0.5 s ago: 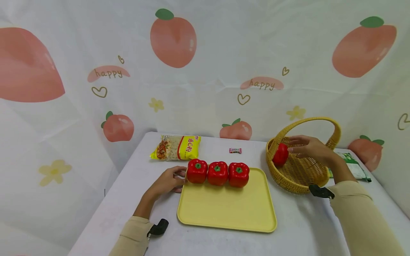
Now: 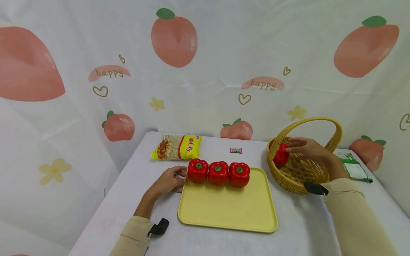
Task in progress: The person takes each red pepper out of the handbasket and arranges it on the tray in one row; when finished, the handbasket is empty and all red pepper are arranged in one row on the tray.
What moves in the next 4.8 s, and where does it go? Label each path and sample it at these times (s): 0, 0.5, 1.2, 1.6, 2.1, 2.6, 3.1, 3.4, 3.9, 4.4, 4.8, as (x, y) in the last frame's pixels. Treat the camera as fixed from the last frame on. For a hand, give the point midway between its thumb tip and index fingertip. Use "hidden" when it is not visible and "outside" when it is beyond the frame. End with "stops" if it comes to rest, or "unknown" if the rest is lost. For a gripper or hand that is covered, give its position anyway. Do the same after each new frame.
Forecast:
red bell pepper: (281, 155) (281, 155) (281, 155) (283, 154) (287, 154) (290, 158) (289, 160) (289, 161) (284, 165) (276, 167) (269, 169)
right hand: (286, 145) (282, 147) (281, 149) (285, 148) (292, 150) (296, 152) (296, 152) (294, 154) (287, 159) (278, 164) (271, 166)

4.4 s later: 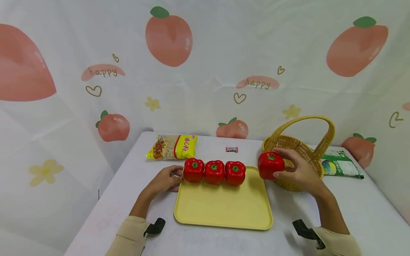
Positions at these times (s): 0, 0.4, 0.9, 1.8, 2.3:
red bell pepper: (271, 166) (265, 167) (260, 170) (257, 172) (256, 173)
right hand: (273, 162) (267, 165) (262, 167) (258, 172) (257, 174)

